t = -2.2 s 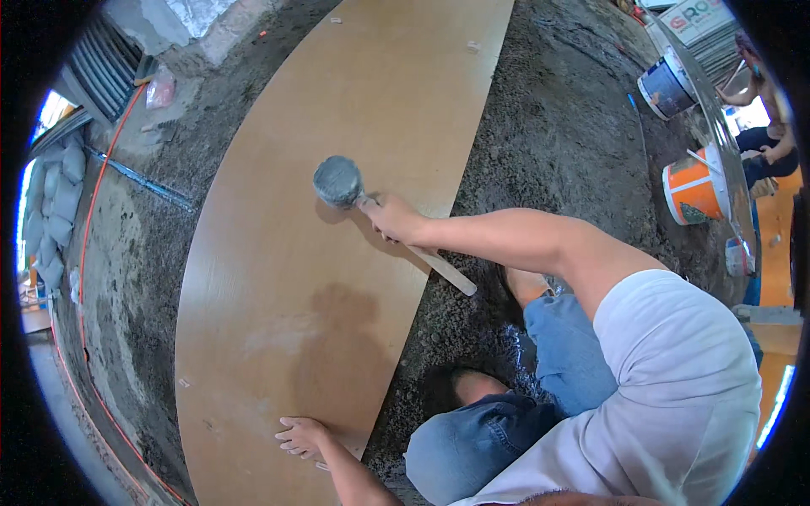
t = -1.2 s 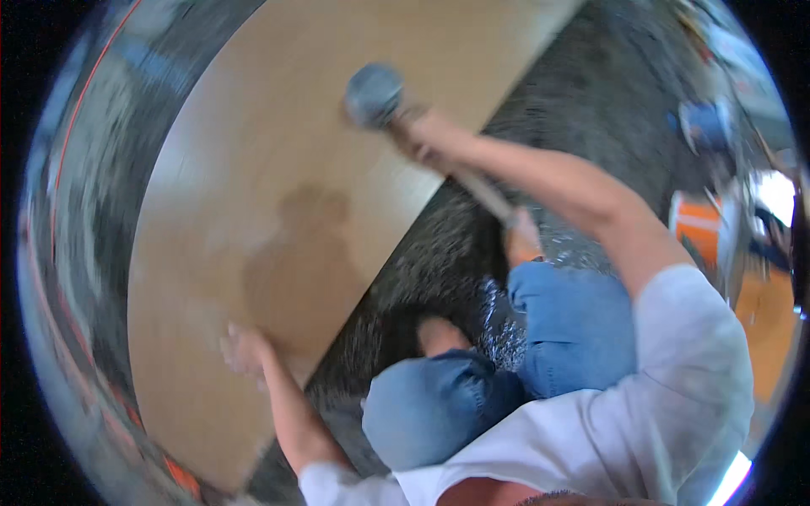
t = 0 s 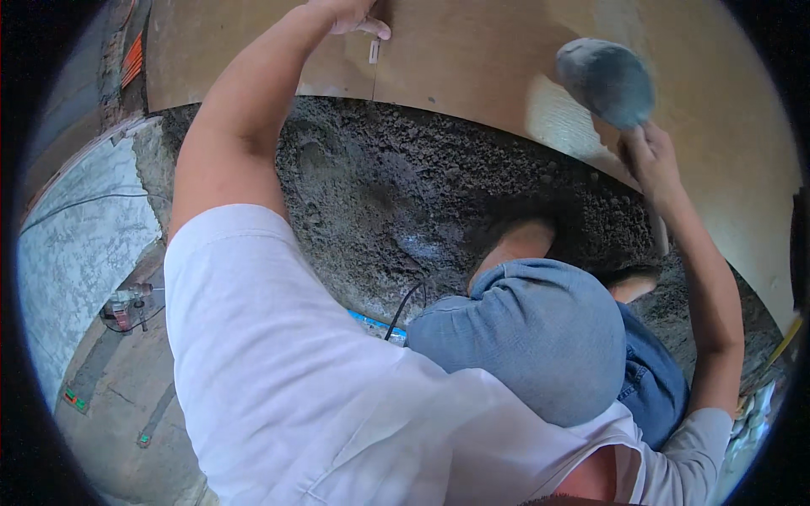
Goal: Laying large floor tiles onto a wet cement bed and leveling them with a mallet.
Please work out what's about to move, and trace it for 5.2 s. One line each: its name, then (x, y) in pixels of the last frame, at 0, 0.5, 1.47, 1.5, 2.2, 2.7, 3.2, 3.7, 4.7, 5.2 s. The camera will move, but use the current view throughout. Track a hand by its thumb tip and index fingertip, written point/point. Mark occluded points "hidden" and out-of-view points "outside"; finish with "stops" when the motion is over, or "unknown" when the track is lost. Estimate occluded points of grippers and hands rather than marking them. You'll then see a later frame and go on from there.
rubber mallet with wooden handle: (609, 85) (609, 86) outside outside hidden hidden outside (688, 88) (704, 112) (753, 189)
left hand: (382, 37)/outside outside outside outside outside outside outside (609, 179)/(636, 152) (592, 172)/(629, 144) (622, 119)/(651, 99)
right hand: (620, 117)/(613, 134) (616, 126)/(606, 136) (604, 17)/(595, 26) (604, 11)/(595, 20) outside outside outside (693, 120)/(678, 132) (704, 142)/(682, 154) (743, 222)/(730, 211)

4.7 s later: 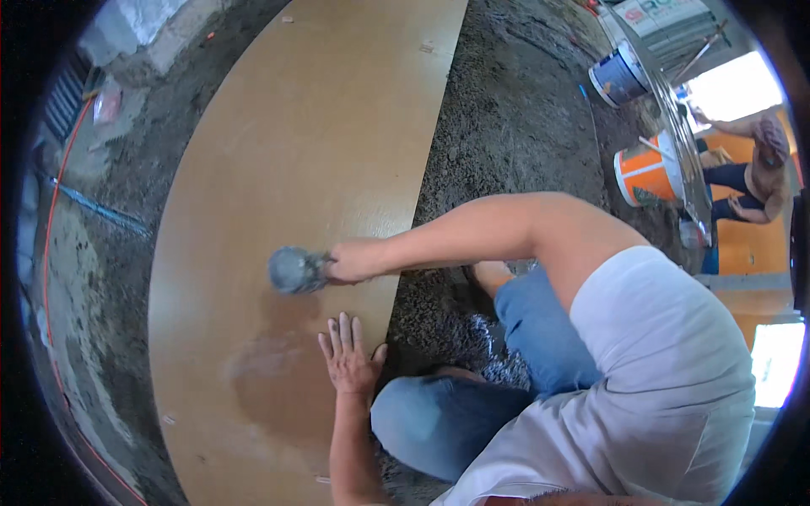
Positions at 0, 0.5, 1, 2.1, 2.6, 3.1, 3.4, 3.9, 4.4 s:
rubber mallet with wooden handle: (297, 271) (338, 170) (333, 183) (300, 147) (297, 132) (297, 130) (301, 129) (304, 141) (279, 131)
left hand: (383, 349)/(353, 321) (336, 325)/(311, 302) (349, 91)/(340, 69) (286, 37)/(265, 28) (290, 43)/(274, 32) (379, 57)/(374, 37) (378, 58)/(374, 36) (379, 54)/(369, 33) (466, 84)/(462, 63)
right hand: (321, 270)/(342, 279) (373, 177)/(374, 186) (365, 183)/(370, 196) (343, 140)/(346, 151) (328, 133)/(331, 147) (324, 139)/(332, 155) (330, 139)/(334, 154) (326, 149)/(330, 163) (320, 153)/(315, 163)

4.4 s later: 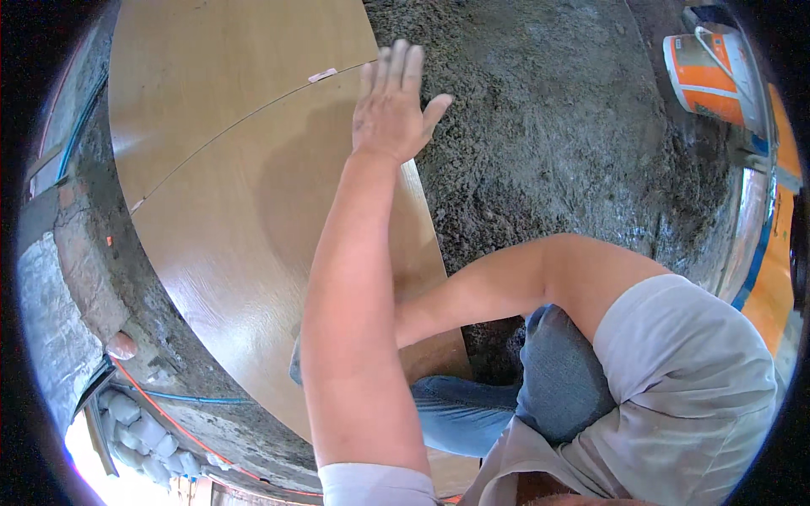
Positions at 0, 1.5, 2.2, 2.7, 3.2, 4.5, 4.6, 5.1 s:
rubber mallet with wooden handle: (296, 363) (619, 57) (641, 65) (628, 78) (610, 72) (630, 65) (601, 57) (623, 66)
right hand: (347, 351)/(345, 343) (545, 35)/(542, 25) (563, 44)/(566, 39) (557, 70)/(559, 66) (540, 67)/(541, 63) (558, 49)/(557, 47) (534, 50)/(535, 46) (555, 65)/(558, 60)

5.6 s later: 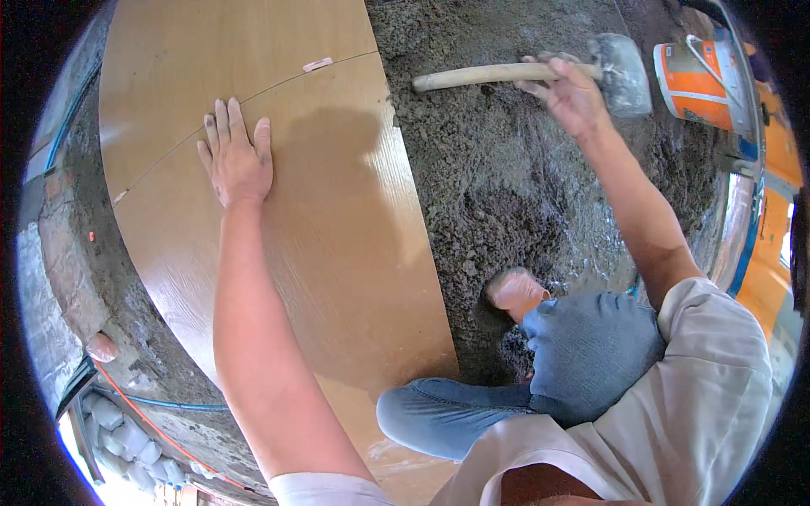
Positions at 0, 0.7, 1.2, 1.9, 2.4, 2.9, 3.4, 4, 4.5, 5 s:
rubber mallet with wooden handle: (620, 76) (631, 96) (569, 108) (421, 294) (391, 428) outside (418, 454) (360, 479) (357, 468) (419, 441)
right hand: (552, 63)/(554, 65) (562, 80)/(563, 74) (561, 147)/(562, 124) (458, 305)/(458, 293) (412, 431)/(412, 418) outside (431, 451)/(438, 445) (373, 473)/(373, 461) (367, 462)/(374, 452) (432, 442)/(437, 427)

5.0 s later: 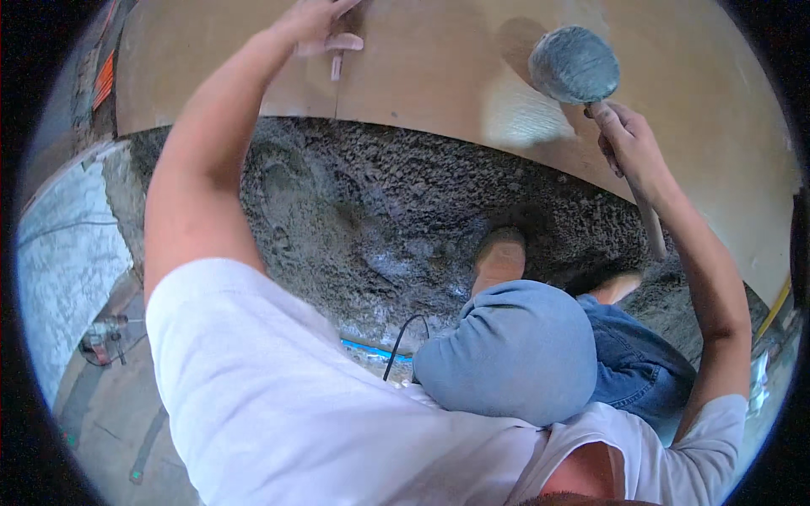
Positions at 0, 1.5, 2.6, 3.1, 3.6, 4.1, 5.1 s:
rubber mallet with wooden handle: (576, 67) (579, 115) (517, 27) (410, 39) (410, 44) (659, 111) (720, 122)
left hand: (348, 46)/outside (437, 6)/outside (469, 38)/(426, 9) (593, 165)/(601, 117) (581, 147)/(583, 100) (319, 120)/(265, 126) (561, 96)/(560, 71)
right hand: (591, 102)/(582, 118) (601, 152)/(594, 163) (527, 69)/(526, 87) (447, 70)/(459, 80) (452, 67)/(462, 70) (669, 158)/(655, 158) (718, 166)/(699, 164)

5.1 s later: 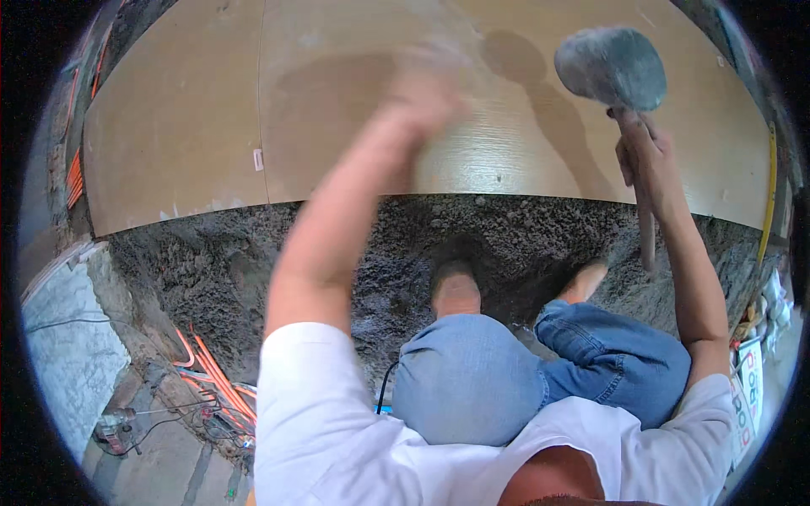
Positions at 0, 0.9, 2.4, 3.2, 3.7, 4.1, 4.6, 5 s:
rubber mallet with wooden handle: (611, 70) (415, 82) outside (446, 62) (375, 67) (379, 66) outside outside
right hand: (624, 115)/(608, 124) (447, 103)/(453, 118) outside (483, 88)/(483, 109) (409, 95)/(422, 114) (409, 81)/(422, 103) outside/(440, 13) (421, 20)/(436, 19)

